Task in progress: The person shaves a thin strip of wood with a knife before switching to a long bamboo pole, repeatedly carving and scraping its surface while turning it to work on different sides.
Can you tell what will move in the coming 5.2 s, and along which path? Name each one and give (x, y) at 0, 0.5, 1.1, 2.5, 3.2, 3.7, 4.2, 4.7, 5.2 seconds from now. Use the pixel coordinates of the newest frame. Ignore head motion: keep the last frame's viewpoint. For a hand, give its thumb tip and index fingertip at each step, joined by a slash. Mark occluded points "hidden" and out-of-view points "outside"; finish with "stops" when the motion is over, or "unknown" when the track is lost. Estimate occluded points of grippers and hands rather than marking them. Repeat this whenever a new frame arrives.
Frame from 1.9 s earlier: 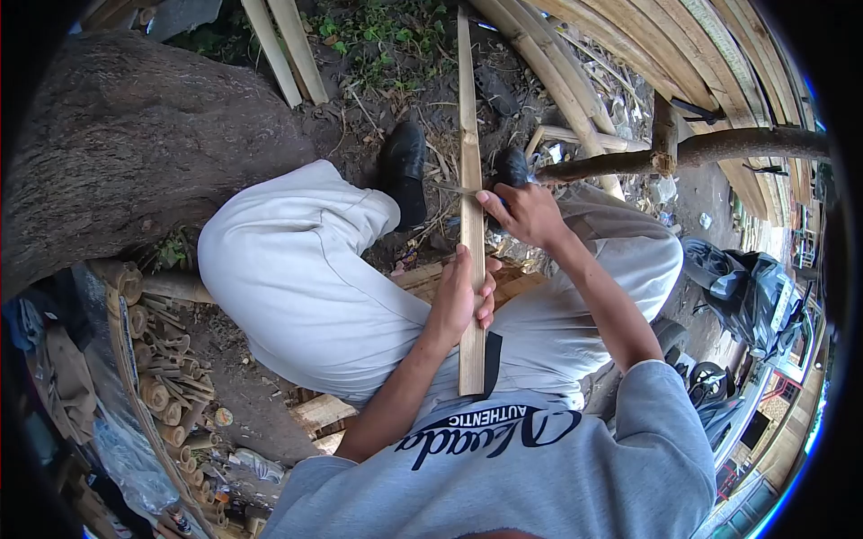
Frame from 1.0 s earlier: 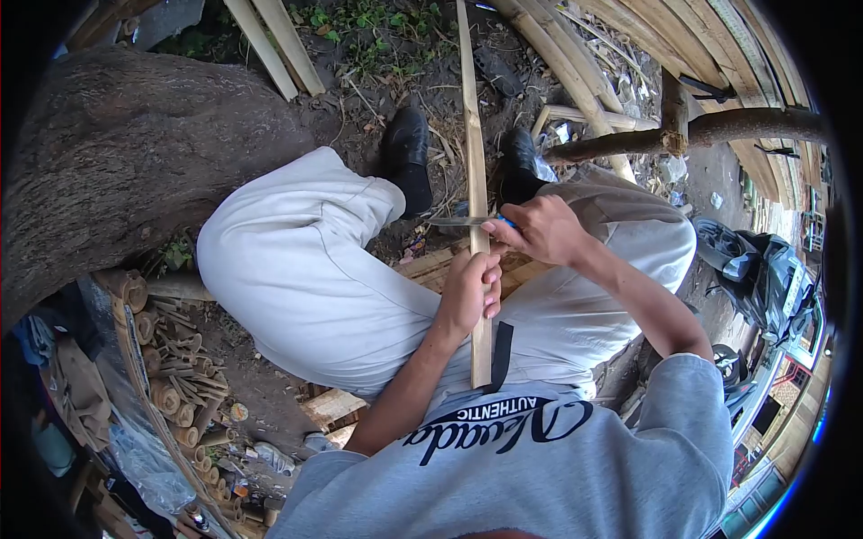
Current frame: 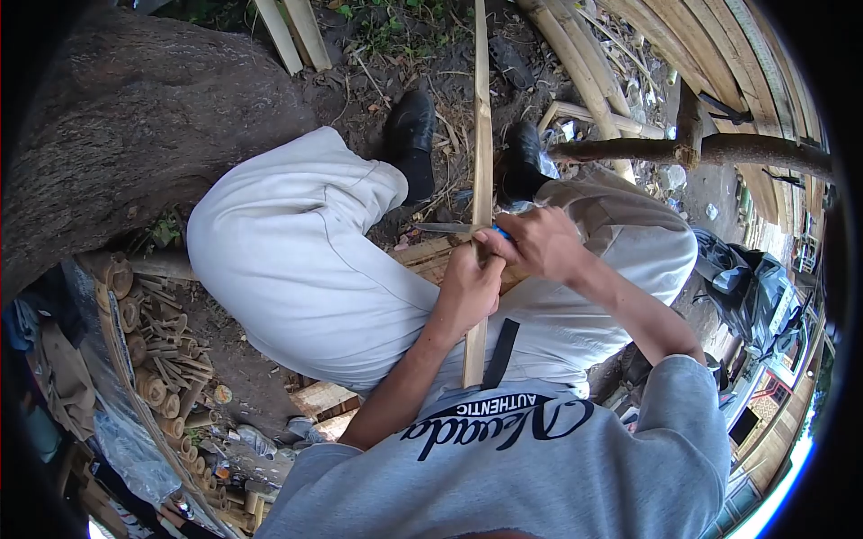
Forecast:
blue-handled knife: (475, 229) (489, 107) (480, 223) (494, 105) (484, 149) (477, 211) (473, 234) (498, 119) (464, 220)
left hand: (501, 250)/(501, 268) (502, 251)/(506, 252) (505, 245)/(507, 253) (507, 249)/(514, 254) (505, 254)/(514, 254) (508, 251)/(514, 258) (503, 252)/(504, 267) (507, 254)/(511, 253) (507, 255)/(511, 258)
right hand: (482, 241)/(514, 238) (498, 112)/(522, 126) (490, 232)/(522, 232) (504, 111)/(524, 129) (496, 161)/(522, 168) (489, 215)/(513, 215) (484, 242)/(508, 232) (507, 130)/(530, 141) (478, 229)/(509, 225)

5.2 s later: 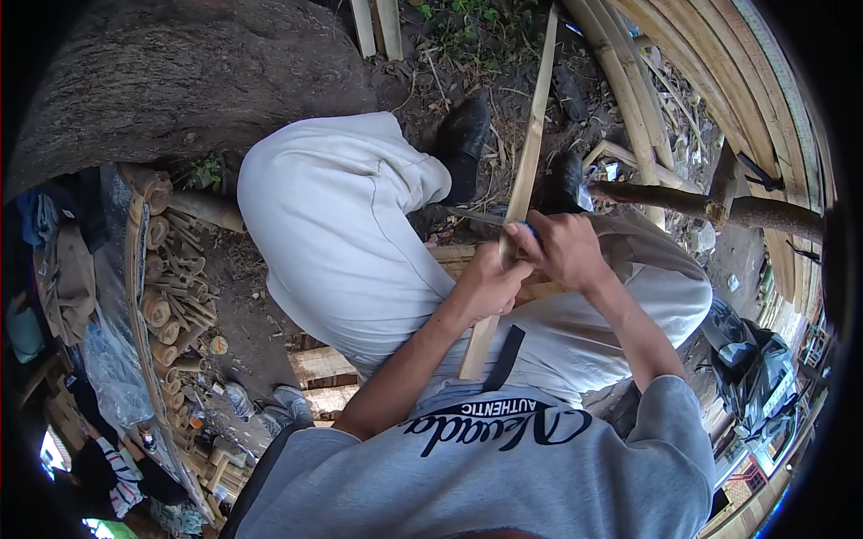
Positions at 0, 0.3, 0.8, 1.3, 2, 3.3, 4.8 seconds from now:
long flat bamboo strip: (520, 193) (523, 201) (519, 199) (526, 201) (529, 205) (539, 206) (536, 198)
blue-handled knife: (499, 221) (504, 238) (525, 136) (616, 143) (510, 243) (526, 231) (536, 178)
right hand: (510, 231)/(539, 237) (513, 251)/(541, 251) (530, 142)/(550, 150) (612, 134)/(614, 146) (521, 257)/(544, 257) (536, 244)/(557, 248) (545, 182)/(557, 177)

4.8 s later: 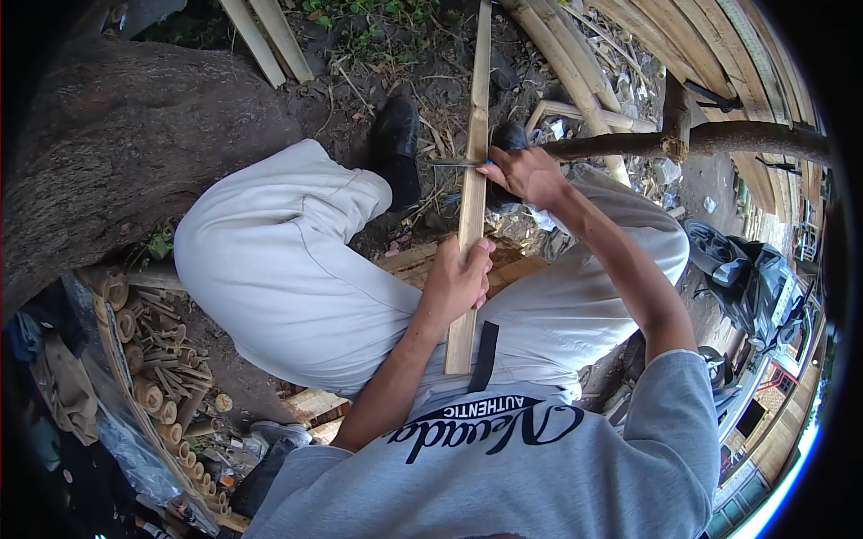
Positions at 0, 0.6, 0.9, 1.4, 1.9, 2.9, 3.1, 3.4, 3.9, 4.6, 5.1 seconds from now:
long flat bamboo strip: (473, 189) (475, 192) (480, 195) (483, 193) (478, 197) (483, 207) (484, 212) (486, 216) (502, 222) (495, 227) (489, 227)
blue-handled knife: (472, 164) (486, 149) (533, 130) (489, 226) (484, 219) (510, 183) (500, 236) (551, 205) (506, 278) (498, 293) (490, 264)
left hand: (489, 240)/(493, 253) (494, 240)/(502, 250) (499, 241)/(503, 252) (509, 253)/(505, 259) (503, 248)/(495, 256) (508, 251)/(503, 257) (483, 252)/(499, 260) (473, 243)/(498, 249) (497, 298)/(512, 286) (501, 312)/(509, 307) (520, 299)/(503, 299)
right hand: (481, 167)/(495, 157) (496, 156)/(512, 167) (540, 140)/(546, 160) (501, 233)/(524, 232) (496, 225)/(521, 218) (526, 184)/(538, 197) (518, 247)/(530, 251) (568, 222)/(563, 244) (522, 287)/(538, 290) (512, 304)/(535, 298) (504, 272)/(520, 262)

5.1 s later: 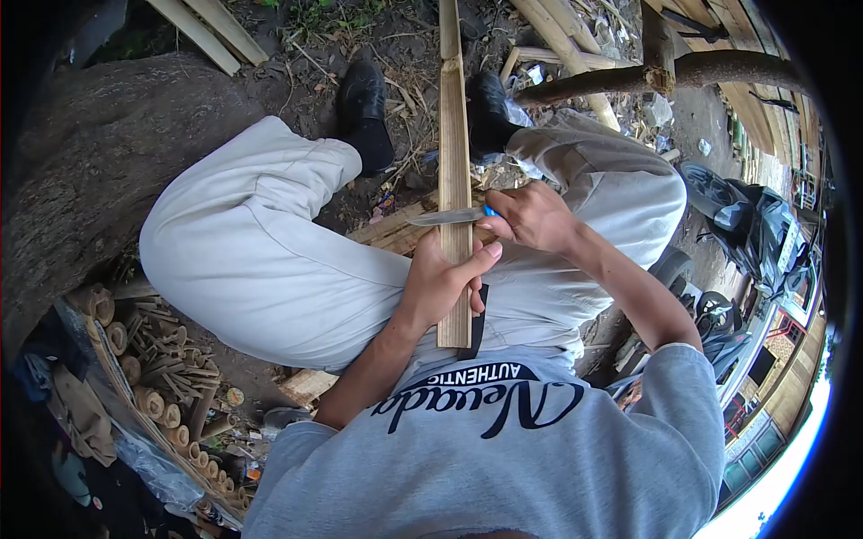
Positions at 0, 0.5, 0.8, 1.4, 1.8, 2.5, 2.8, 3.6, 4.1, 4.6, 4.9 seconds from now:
long flat bamboo strip: (454, 175) (455, 171) (462, 175) (462, 180) (474, 192) (461, 194) (458, 188) (465, 190) stops
blue-handled knife: (467, 216) (490, 145) (482, 233) (495, 225) (491, 274) (489, 165) (473, 246) (504, 139) (483, 268) (468, 122) (483, 266)
left hand: (499, 250)/(481, 252) (496, 249)/(479, 243) (496, 260)/(491, 246) (475, 275)/(485, 261) (501, 303)/(504, 291) (491, 302)/(482, 288) (491, 291)/(484, 274) (498, 294)/(483, 277) (491, 290)/(490, 282) (495, 290)/(479, 271) (492, 291)/(485, 272)
right hand: (482, 223)/(500, 210) (502, 150)/(518, 165) (498, 239)/(520, 238) (514, 237)/(533, 242) (507, 284)/(528, 281) (502, 181)/(526, 182) (486, 255)/(513, 252) (512, 157)/(536, 165) (496, 281)/(522, 274) (480, 133)/(505, 140) (496, 274)/(520, 272)

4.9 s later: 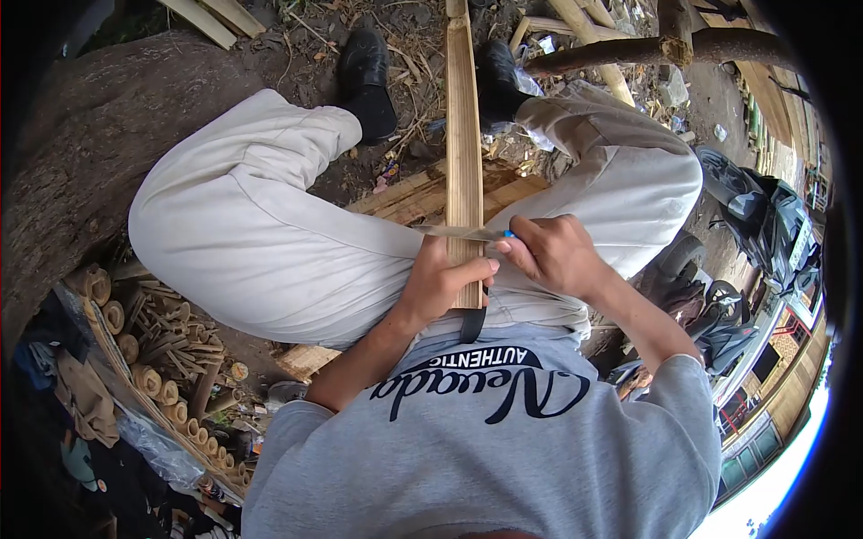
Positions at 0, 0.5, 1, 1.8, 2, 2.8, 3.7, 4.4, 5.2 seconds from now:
long flat bamboo strip: (464, 154) (478, 164) (466, 165) (471, 162) (471, 164) (469, 158) (472, 161) (484, 155) (479, 155)
blue-handled knife: (484, 234) (496, 263) (481, 256) (487, 256) (486, 252) (482, 186) (486, 80) (503, 268) (492, 208)
left hand: (494, 262)/(487, 242) (510, 292)/(497, 249) (497, 286)/(482, 252) (500, 286)/(489, 250) (499, 284)/(483, 246) (502, 283)/(486, 247) (505, 288)/(489, 253) (515, 307)/(506, 247) (507, 309)/(496, 260)
right hand: (499, 244)/(525, 242) (506, 276)/(535, 267) (494, 265)/(520, 248) (497, 272)/(527, 262) (496, 267)/(528, 252) (500, 198)/(522, 202) (499, 96)/(524, 99) (514, 281)/(539, 272) (506, 216)/(527, 221)

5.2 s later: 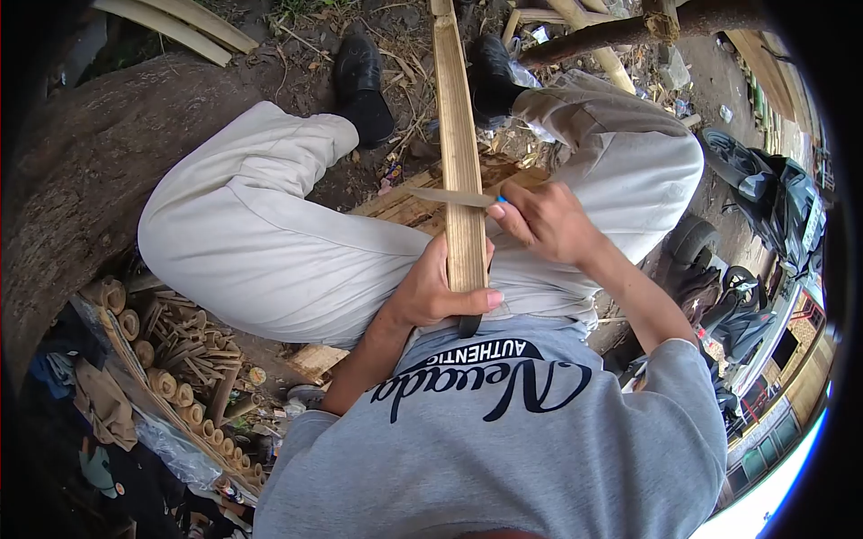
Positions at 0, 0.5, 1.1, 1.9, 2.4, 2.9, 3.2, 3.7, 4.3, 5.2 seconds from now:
long flat bamboo strip: (460, 150) (466, 140) (472, 128) (470, 139) (456, 125) (451, 123) (449, 121) (451, 116) (444, 112) (424, 111)
blue-handled knife: (479, 201) (485, 239) (495, 269) (498, 185) (478, 154) (484, 213) (476, 179) (463, 48) (456, 165) (442, 72)
left hand: (496, 301)/(486, 253) (511, 300)/(497, 241) (509, 296)/(494, 241) (511, 297)/(495, 226) (502, 298)/(484, 212) (493, 291)/(482, 193) (486, 292)/(484, 218) (494, 289)/(482, 195) (480, 244)/(491, 203) (463, 217)/(470, 203)
right hand: (492, 208)/(516, 212) (496, 249)/(526, 244) (507, 279)/(535, 276) (510, 196)/(536, 196) (493, 165)/(518, 167) (496, 215)/(516, 208) (491, 184)/(512, 180) (474, 54)/(492, 64) (470, 169)/(502, 163) (447, 72)/(479, 75)

